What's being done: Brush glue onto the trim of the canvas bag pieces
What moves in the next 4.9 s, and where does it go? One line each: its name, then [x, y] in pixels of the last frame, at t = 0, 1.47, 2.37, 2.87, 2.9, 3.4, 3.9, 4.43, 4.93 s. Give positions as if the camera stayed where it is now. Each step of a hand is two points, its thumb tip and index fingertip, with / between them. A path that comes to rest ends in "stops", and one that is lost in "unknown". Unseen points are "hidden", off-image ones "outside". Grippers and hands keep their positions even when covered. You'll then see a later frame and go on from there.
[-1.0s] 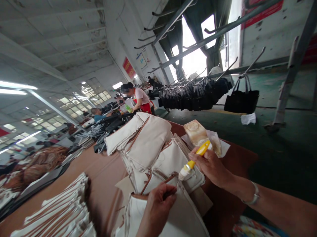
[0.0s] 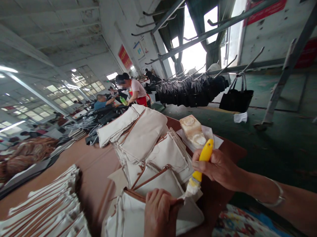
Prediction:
yellow-handled glue brush: [200, 170] [247, 146] [211, 135] [208, 144] [207, 146] [209, 142] [185, 154] [191, 151] [195, 162]
cream canvas bag piece with brown trim: [158, 217] [131, 206] hidden hidden hidden hidden hidden hidden hidden
cream canvas bag piece with brown trim: [162, 185] [162, 185] [164, 188] [165, 190] [164, 191] [163, 199] [170, 202] [174, 204] [176, 210]
left hand: [177, 200]/[176, 206] [73, 204]/[90, 224] [158, 176]/[160, 179] [160, 179]/[162, 182] [160, 179]/[162, 182] [161, 184]/[164, 181] [168, 190]/[169, 187] [172, 195]/[176, 192] [174, 199]/[178, 194]
right hand: [191, 166]/[196, 173] [244, 138]/[246, 146] [207, 135]/[206, 137] [204, 145]/[201, 145] [204, 146]/[202, 146] [205, 142]/[204, 144] [181, 149]/[185, 154] [187, 146]/[191, 151] [191, 156]/[194, 162]

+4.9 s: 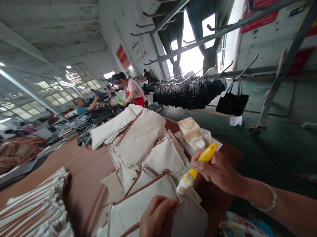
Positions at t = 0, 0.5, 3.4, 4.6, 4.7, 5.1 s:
yellow-handled glue brush: [197, 168] [200, 176] [197, 162] [226, 159] [226, 160] [207, 163]
cream canvas bag piece with brown trim: [176, 223] [165, 233] hidden hidden hidden hidden
cream canvas bag piece with brown trim: [144, 201] [144, 201] [144, 201] [155, 215] stops
left hand: [173, 208]/[177, 203] [175, 219]/[180, 211] [99, 224]/[104, 213] [148, 191]/[148, 195] [149, 192]/[149, 201] [148, 192]/[145, 193]
right hand: [193, 162]/[196, 168] [192, 172]/[197, 178] [195, 154]/[205, 166] [227, 150]/[228, 156] [226, 150]/[227, 158] [206, 154]/[205, 157]

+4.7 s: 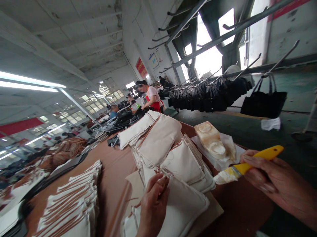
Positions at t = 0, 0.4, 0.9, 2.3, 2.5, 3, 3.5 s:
yellow-handled glue brush: [246, 166] [224, 167] [193, 167] [220, 182] [209, 181] [250, 159] [277, 145]
cream canvas bag piece with brown trim: [173, 207] [174, 209] [179, 210] [174, 224] [173, 224] [180, 216] [174, 204]
left hand: [168, 189]/[168, 197] [167, 190]/[164, 190] [178, 191]/[180, 194] [190, 207]/[192, 208] [190, 210]/[193, 212] [176, 191]/[176, 193] [119, 193]/[138, 219]
right hand: [246, 156]/[248, 164] [223, 158]/[222, 161] [189, 165]/[193, 170] [208, 179]/[216, 187] [204, 178]/[210, 185] [249, 149]/[253, 158] [279, 133]/[280, 143]

